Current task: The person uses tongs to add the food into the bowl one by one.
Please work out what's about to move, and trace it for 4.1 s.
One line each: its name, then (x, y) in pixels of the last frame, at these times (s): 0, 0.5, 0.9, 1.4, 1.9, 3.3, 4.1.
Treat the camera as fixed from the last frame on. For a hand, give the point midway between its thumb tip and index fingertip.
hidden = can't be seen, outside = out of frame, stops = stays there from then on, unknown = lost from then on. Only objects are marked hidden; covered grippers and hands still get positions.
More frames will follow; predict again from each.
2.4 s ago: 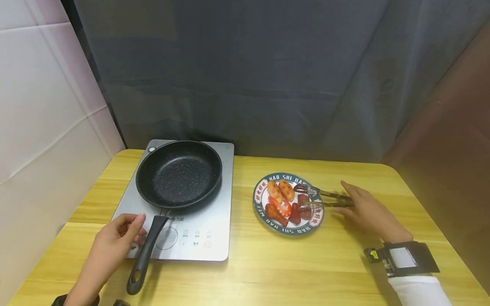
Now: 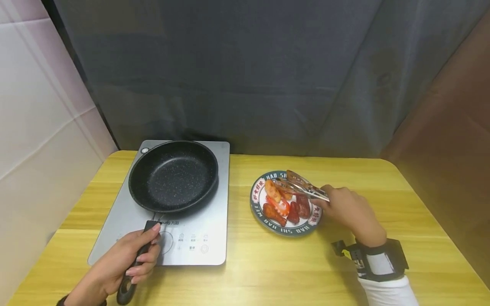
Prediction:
metal tongs: (306, 189) (306, 190) (306, 190) (304, 191) (304, 192) (303, 191) (293, 187)
orange chicken wing: (285, 190) (285, 190) (285, 190) (285, 190) (285, 188) (282, 184) (270, 176)
right hand: (323, 199) (324, 201) (324, 203) (322, 204) (322, 205) (321, 200) (311, 198)

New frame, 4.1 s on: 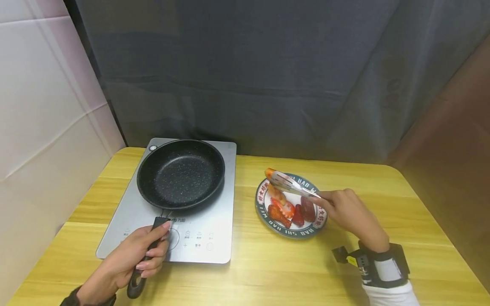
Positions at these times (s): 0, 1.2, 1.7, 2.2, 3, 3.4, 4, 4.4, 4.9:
metal tongs: (299, 189) (238, 188) (215, 191) (199, 190) (190, 194) (193, 191) (205, 178) (214, 182) (236, 186)
orange chicken wing: (276, 178) (209, 179) (188, 184) (174, 185) (170, 197) (174, 198) stops
right hand: (316, 200) (262, 200) (242, 202) (224, 200) (219, 200) (221, 199) (228, 189) (236, 191) (259, 198)

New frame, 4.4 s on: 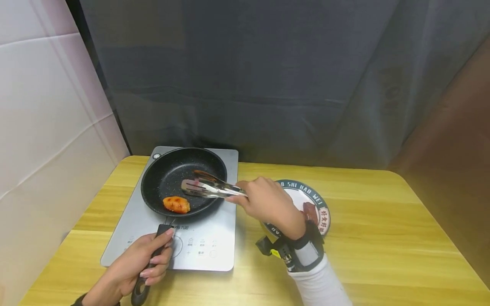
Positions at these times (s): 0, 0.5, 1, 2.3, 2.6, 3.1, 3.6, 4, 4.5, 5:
metal tongs: (216, 189) (238, 192) (262, 187) (323, 203) (329, 208) (334, 216) (332, 217) (326, 214) (329, 218) (331, 215)
right hand: (238, 197) (261, 204) (284, 200) (345, 218) (352, 225) (354, 233) (351, 236) (347, 233) (352, 239) (353, 233)

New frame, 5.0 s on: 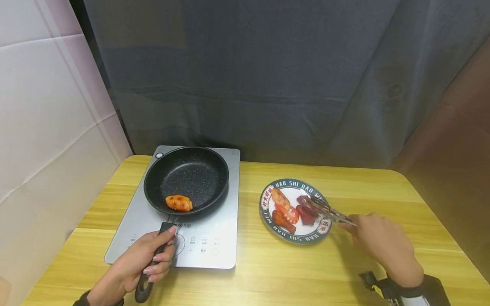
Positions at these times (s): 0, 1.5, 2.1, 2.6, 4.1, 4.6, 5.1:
metal tongs: (332, 213) (326, 208) (316, 199) (299, 187) (216, 191) (212, 188) (212, 187)
dark red meat slab: (309, 206) (305, 202) (294, 189) (274, 178) (192, 190) stops
right hand: (354, 231) (349, 225) (338, 207) (322, 197) (242, 198) (238, 196) (235, 195)

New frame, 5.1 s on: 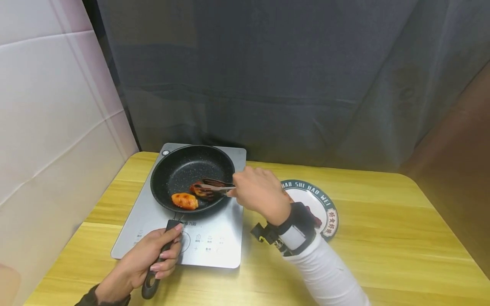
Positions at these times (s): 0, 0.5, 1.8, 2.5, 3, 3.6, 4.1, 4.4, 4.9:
metal tongs: (218, 186) (220, 188) (253, 173) (294, 190) (303, 198) (304, 201) (304, 200) (303, 199) (302, 196)
right hand: (241, 194) (240, 195) (276, 187) (312, 203) (320, 209) (322, 217) (324, 213) stops

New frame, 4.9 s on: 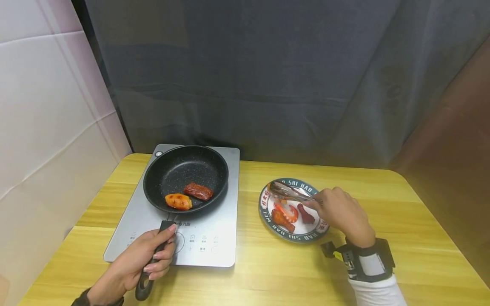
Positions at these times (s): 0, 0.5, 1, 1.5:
metal tongs: (295, 194) (289, 190) (247, 179) (203, 178)
orange chicken wing: (278, 193) (268, 186) (226, 178) (183, 181)
right hand: (315, 207) (308, 200) (270, 190) (228, 187)

